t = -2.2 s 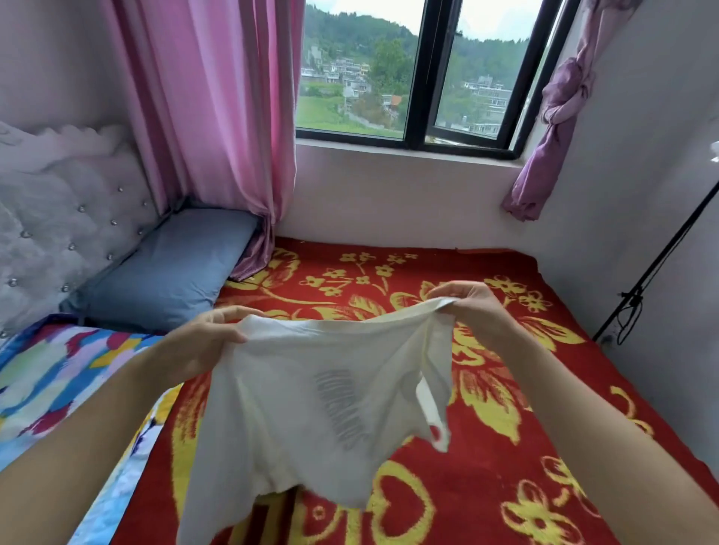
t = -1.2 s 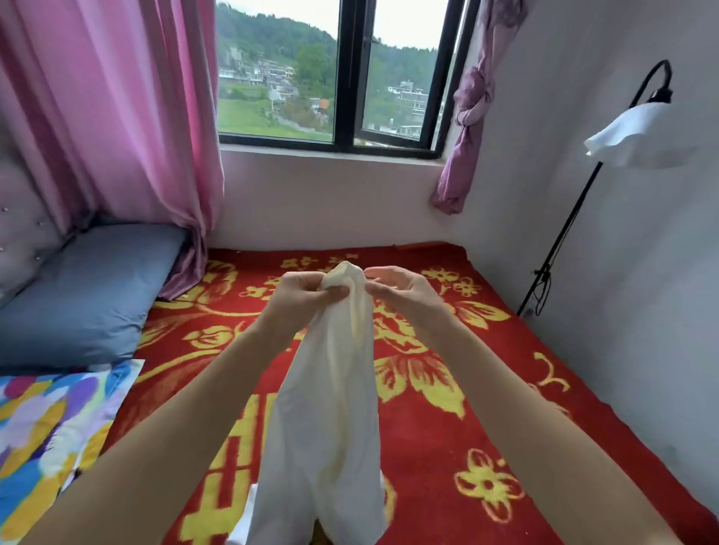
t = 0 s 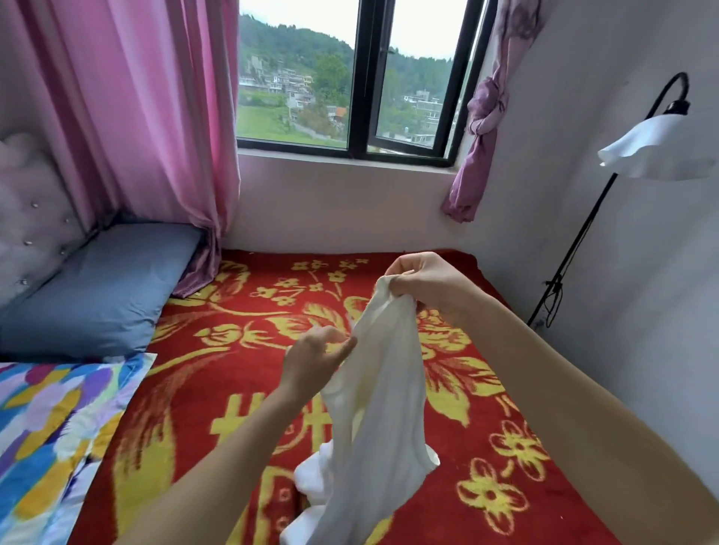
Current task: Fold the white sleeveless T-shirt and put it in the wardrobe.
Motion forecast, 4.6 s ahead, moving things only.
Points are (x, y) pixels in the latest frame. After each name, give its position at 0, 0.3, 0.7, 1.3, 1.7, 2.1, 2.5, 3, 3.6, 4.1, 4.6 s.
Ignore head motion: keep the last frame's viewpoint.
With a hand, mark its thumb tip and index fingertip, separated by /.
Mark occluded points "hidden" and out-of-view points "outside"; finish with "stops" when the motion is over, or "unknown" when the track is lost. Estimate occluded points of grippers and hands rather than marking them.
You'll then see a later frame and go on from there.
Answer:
white sleeveless T-shirt: (376, 421) (396, 435) (392, 432) (365, 434) (357, 447) outside outside outside (295, 426) (298, 413) (304, 444)
left hand: (366, 340)/(347, 344) (378, 390)/(392, 377) (323, 347)/(318, 344) (287, 304)/(280, 323) (316, 380)/(303, 352) (279, 455)/(264, 449) outside (197, 509)/outside (252, 298)/(243, 300) (259, 318)/(258, 324) (251, 422)/(223, 400)
right hand: (391, 289)/(385, 289) (429, 300)/(420, 294) (495, 303)/(492, 297) (468, 351)/(487, 350) (469, 345)/(474, 355) (510, 447)/(521, 459) outside (650, 488)/(611, 424) (391, 304)/(408, 309) (366, 323)/(373, 329) (368, 405)/(386, 392)

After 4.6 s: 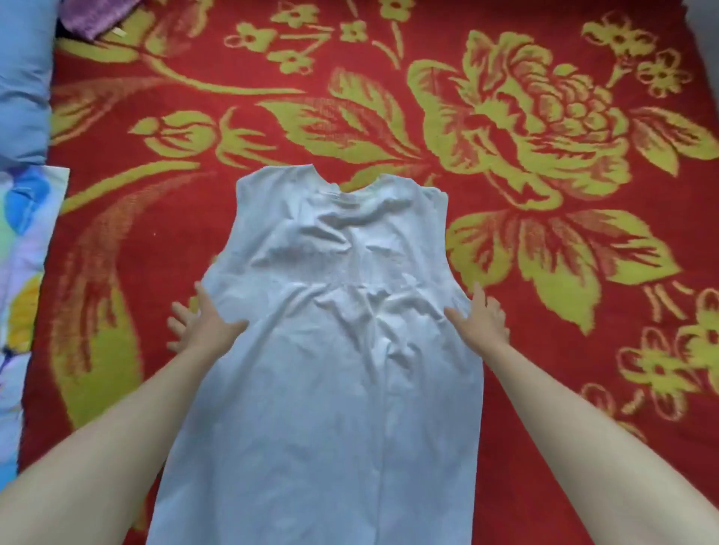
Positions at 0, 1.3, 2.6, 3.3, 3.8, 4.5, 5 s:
white sleeveless T-shirt: (335, 365) (321, 415) (329, 345) (328, 350) (327, 418) (329, 423) (326, 464)
left hand: (248, 319)/(194, 279) outside (234, 245)/(225, 213) (241, 257)/(220, 264) (213, 427)/(203, 411) (219, 303)/(215, 306) (187, 349)/(196, 345)
right hand: (445, 307)/(478, 283) outside (420, 247)/(412, 218) (430, 254)/(432, 252) (441, 439)/(457, 421) (436, 307)/(447, 312) (465, 358)/(464, 354)

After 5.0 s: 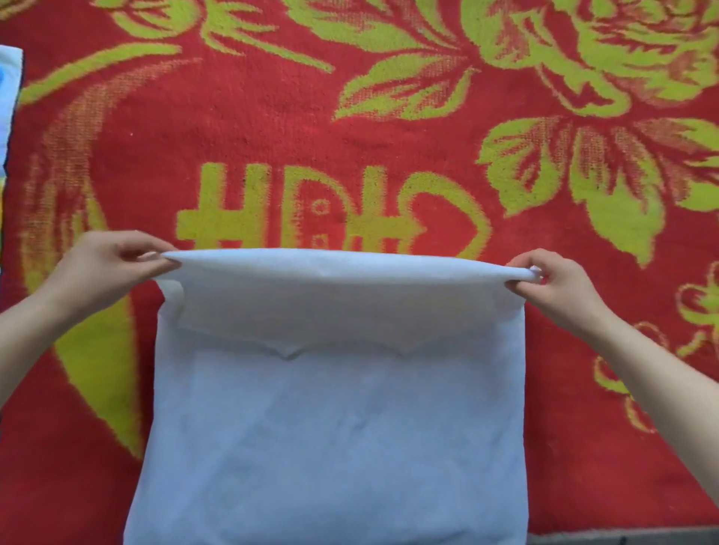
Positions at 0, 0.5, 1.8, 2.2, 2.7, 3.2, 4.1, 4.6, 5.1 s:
white sleeveless T-shirt: (337, 393) (331, 454) (329, 448) (331, 448) (324, 403) (322, 416) (325, 415) (311, 429) (224, 410)
left hand: (172, 262)/(182, 255) (163, 456)/(165, 452) (159, 326)/(155, 326) (192, 334)/(174, 295) (172, 315)/(160, 313) (109, 460)/(131, 427) (191, 454)/(178, 414) (287, 477)/(298, 422) (234, 531)/(234, 495)
right hand: (505, 282)/(504, 278) (521, 465)/(503, 423) (453, 360)/(459, 334) (477, 357)/(483, 311) (514, 312)/(517, 311) (496, 489)/(502, 483) (483, 439)/(508, 425) (470, 440)/(485, 463) (93, 492)/(122, 432)

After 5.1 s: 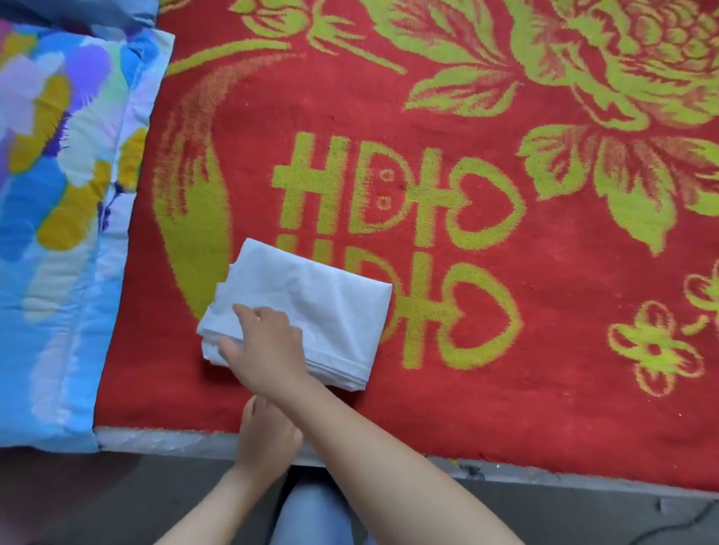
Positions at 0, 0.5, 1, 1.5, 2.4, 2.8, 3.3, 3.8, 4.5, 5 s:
white sleeveless T-shirt: (306, 312) (299, 308) (291, 318) (292, 323) (163, 488) hidden hidden hidden outside outside
left hand: (299, 417)/(297, 393) (252, 387)/(257, 323) (202, 331)/(200, 310) (248, 410)/(283, 345) (72, 485)/(102, 432) unknown
right hand: (224, 335)/(239, 306) (353, 408)/(334, 357) (369, 387)/(347, 364) (357, 391)/(336, 355) (357, 391)/(291, 396) outside unknown

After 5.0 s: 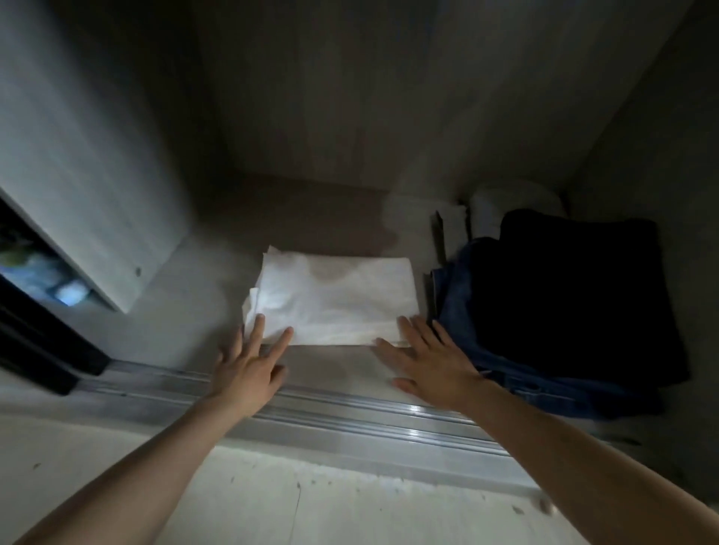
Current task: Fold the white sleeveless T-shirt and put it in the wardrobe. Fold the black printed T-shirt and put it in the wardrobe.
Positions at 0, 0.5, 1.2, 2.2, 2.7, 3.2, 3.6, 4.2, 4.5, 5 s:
white sleeveless T-shirt: (335, 298) (354, 242) (361, 231) hidden hidden hidden hidden hidden hidden hidden
left hand: (289, 365)/(287, 320) (323, 292)/(319, 260) (317, 298)/(321, 266) unknown
right hand: (389, 377)/(389, 348) (379, 294)/(380, 266) (370, 304)/(369, 261) unknown

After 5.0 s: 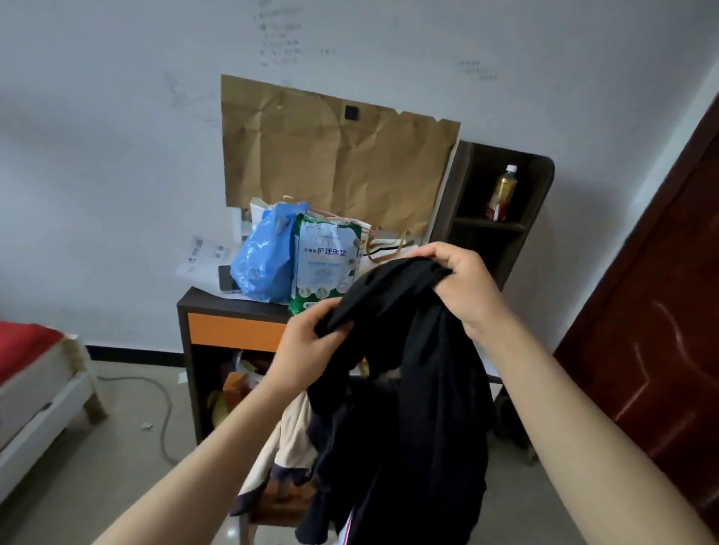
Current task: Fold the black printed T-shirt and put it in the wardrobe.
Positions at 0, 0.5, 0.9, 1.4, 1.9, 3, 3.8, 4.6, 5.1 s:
black printed T-shirt: (427, 393) outside outside hidden hidden hidden hidden hidden hidden
left hand: (353, 322)/(360, 295) outside unknown
right hand: (417, 280)/(399, 261) outside outside unknown

